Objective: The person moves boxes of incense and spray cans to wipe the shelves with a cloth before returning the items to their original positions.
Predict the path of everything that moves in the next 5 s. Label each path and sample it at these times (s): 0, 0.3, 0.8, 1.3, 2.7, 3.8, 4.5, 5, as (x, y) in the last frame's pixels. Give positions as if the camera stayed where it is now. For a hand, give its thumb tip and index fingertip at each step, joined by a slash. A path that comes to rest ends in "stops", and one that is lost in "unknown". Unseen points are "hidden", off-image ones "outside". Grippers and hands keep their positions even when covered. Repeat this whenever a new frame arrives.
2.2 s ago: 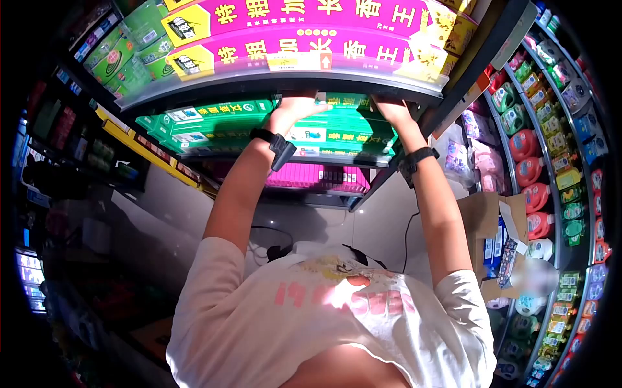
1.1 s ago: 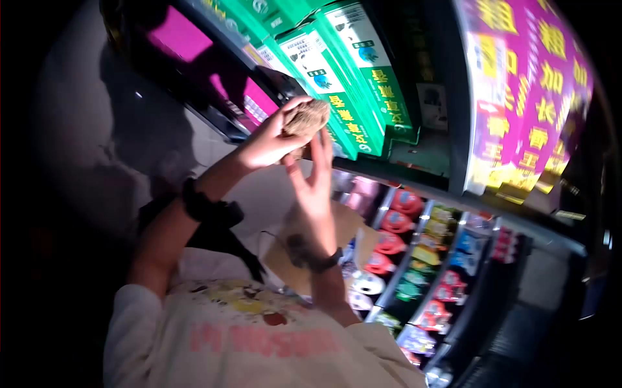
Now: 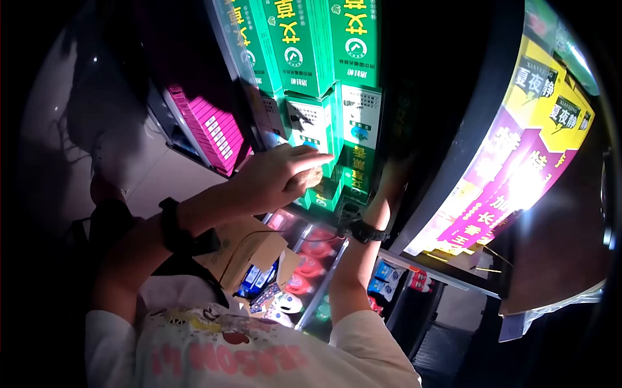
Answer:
tan wiping cloth: (306, 179) (314, 170) (322, 168) hidden hidden hidden hidden (285, 74)
long green incense box: hidden (405, 131) (360, 146) (358, 141) (353, 152) (354, 158) (354, 158) hidden
long green incense box: hidden hidden hidden hidden hidden hidden (403, 99) outside
left hand: (301, 179)/(329, 154) (310, 171)/(337, 122) (319, 171)/(345, 130) (320, 174)/(350, 125) (326, 190)/(348, 150) (307, 169)/(338, 120) (311, 151)/(337, 78) (283, 85)/(308, 18)
right hand: (393, 138)/(417, 138) (395, 156)/(415, 157) (363, 174)/(375, 163) (358, 153)/(378, 139) (356, 171)/(375, 159) (399, 131)/(412, 120) (409, 137)/(425, 127) (395, 15)/outside

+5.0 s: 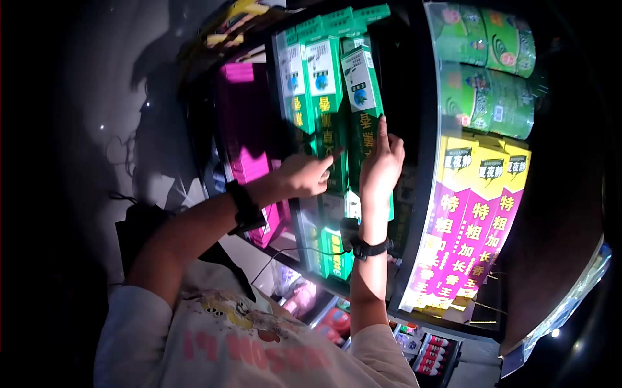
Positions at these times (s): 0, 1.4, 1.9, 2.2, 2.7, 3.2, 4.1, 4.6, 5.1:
tan wiping cloth: (325, 176) (337, 168) (334, 185) (329, 178) (329, 177) (314, 183) (225, 212) (191, 210) (196, 222)
left hand: (323, 182)/(338, 145) (338, 173)/(359, 143) (336, 191)/(354, 160) (329, 182)/(350, 152) (329, 175)/(345, 150) (314, 189)/(331, 155) (232, 217)/(230, 205) (195, 213)/(196, 199) (198, 225)/(199, 209)
right hand: (379, 145)/(384, 116) (350, 227)/(382, 222) (356, 232)/(373, 231) (355, 241)/(379, 236) (367, 234)/(377, 230) (361, 229)/(382, 226) (263, 251)/(259, 241) (261, 228)/(276, 219) (271, 191)/(292, 184)

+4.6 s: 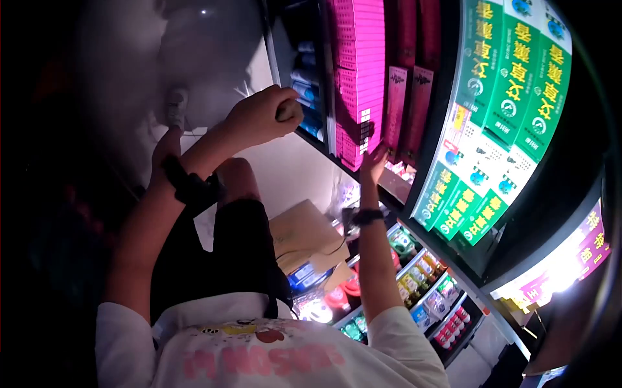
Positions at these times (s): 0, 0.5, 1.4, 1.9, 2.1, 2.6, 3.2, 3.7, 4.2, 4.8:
tan wiping cloth: (287, 111) (277, 122) (317, 67) (393, 58) (384, 55) (373, 45) (387, 82) (377, 111) (378, 65) (351, 120)
left hand: (295, 116)/(297, 94) (286, 134)/(291, 110) (281, 82)/(300, 52) (363, 46)/(392, 44) (367, 46)/(388, 47) (363, 43)/(374, 37) (381, 76)/(394, 74) (367, 109)/(381, 105) (375, 66)/(381, 68) (329, 102)/(334, 106)
right hand: (361, 147)/(381, 141) (383, 105)/(409, 103) (348, 129)/(374, 121) (355, 124)/(375, 124) (355, 123)/(375, 126) (354, 123)/(373, 127) (359, 133)/(369, 135) stops

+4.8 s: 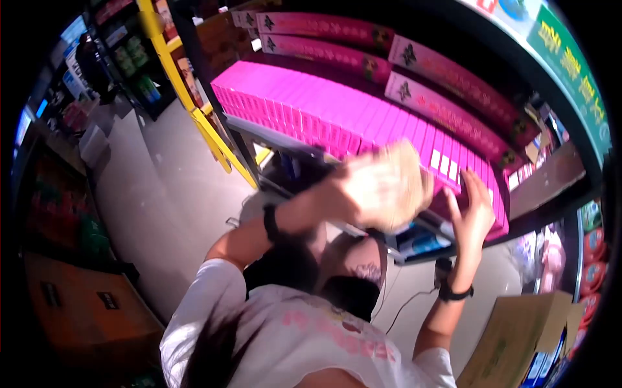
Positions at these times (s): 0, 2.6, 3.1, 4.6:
tan wiping cloth: (403, 184) (315, 189) stops
left hand: (377, 202)/(387, 198) (101, 148)/(102, 118) (245, 4)/(249, 5) (267, 18)/(272, 19)
right hand: (450, 187)/(468, 170) (370, 172)/(381, 120) (366, 57)/(370, 17) (382, 53)/(393, 36)

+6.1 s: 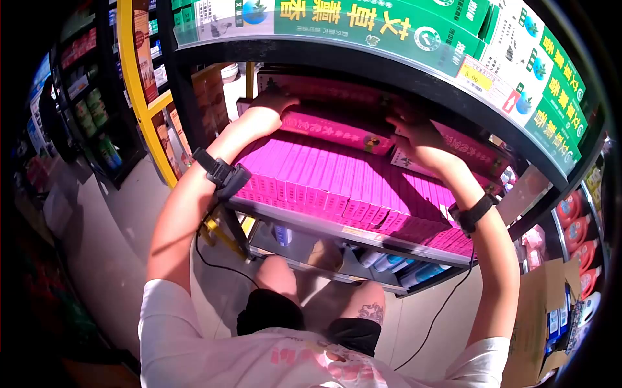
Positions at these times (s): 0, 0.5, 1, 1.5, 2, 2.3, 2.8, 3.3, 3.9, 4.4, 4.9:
long pink incense box: (326, 91) (326, 91) (333, 91) (309, 118) (325, 134) (320, 131) (322, 133) (322, 133) hidden hidden hidden
long pink incense box: hidden hidden hidden hidden (326, 87) (326, 87) (326, 87) (329, 92) (321, 140) (319, 134) (323, 138)
long pink incense box: hidden hidden hidden hidden hidden hidden hidden hidden (326, 83) (326, 83) (319, 97)
left hand: (283, 109)/(297, 98) (303, 109)/(315, 93) (305, 90)/(315, 70) (265, 96)/(282, 78) (291, 119)/(304, 102) (276, 111)/(284, 98) (305, 104)/(303, 82) (301, 72)/(305, 61) (280, 119)/(285, 101) (301, 126)/(313, 107) (329, 77)/(329, 67)
right hand: (398, 136)/(388, 115) (390, 156)/(385, 131) (368, 110)/(364, 77) (370, 126)/(364, 103) (382, 151)/(380, 135) (369, 146)/(363, 124) (362, 123)/(359, 102) (367, 84)/(369, 69) (383, 150)/(380, 131) (366, 139)/(361, 120) (367, 82)/(367, 69)

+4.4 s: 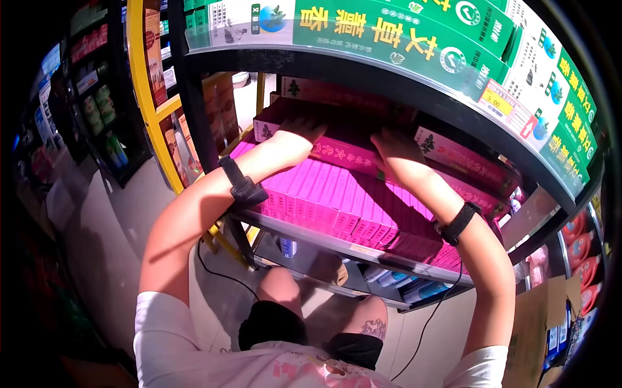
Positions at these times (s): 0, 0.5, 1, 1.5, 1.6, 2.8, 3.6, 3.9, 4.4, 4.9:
long pink incense box: (340, 97) (334, 111) (324, 131) (336, 156) (336, 157) (396, 177) stops
long pink incense box: (465, 190) (465, 190) (465, 190) (465, 190) (465, 190) (477, 198) (462, 199) (462, 199) hidden hidden
long pink incense box: (466, 161) (466, 161) (466, 161) (466, 161) (466, 161) (466, 161) (470, 158) (475, 159) (458, 205) (461, 205)
left hand: (313, 140)/(326, 120) (344, 91)/(344, 80) (293, 122)/(305, 108) (307, 149)/(321, 125) (309, 152)/(322, 125) (410, 180)/(412, 148) (445, 157)/(452, 132) (444, 137)/(447, 126) (429, 189)/(432, 173) (439, 178)/(442, 153)
right hand: (379, 157)/(375, 136) (382, 97)/(383, 84) (376, 142)/(370, 120) (377, 175)/(371, 146) (378, 176)/(373, 146) (495, 202)/(495, 187) (485, 166)/(484, 145) (501, 166)/(499, 152) (490, 214)/(491, 199) (477, 179)/(481, 160)

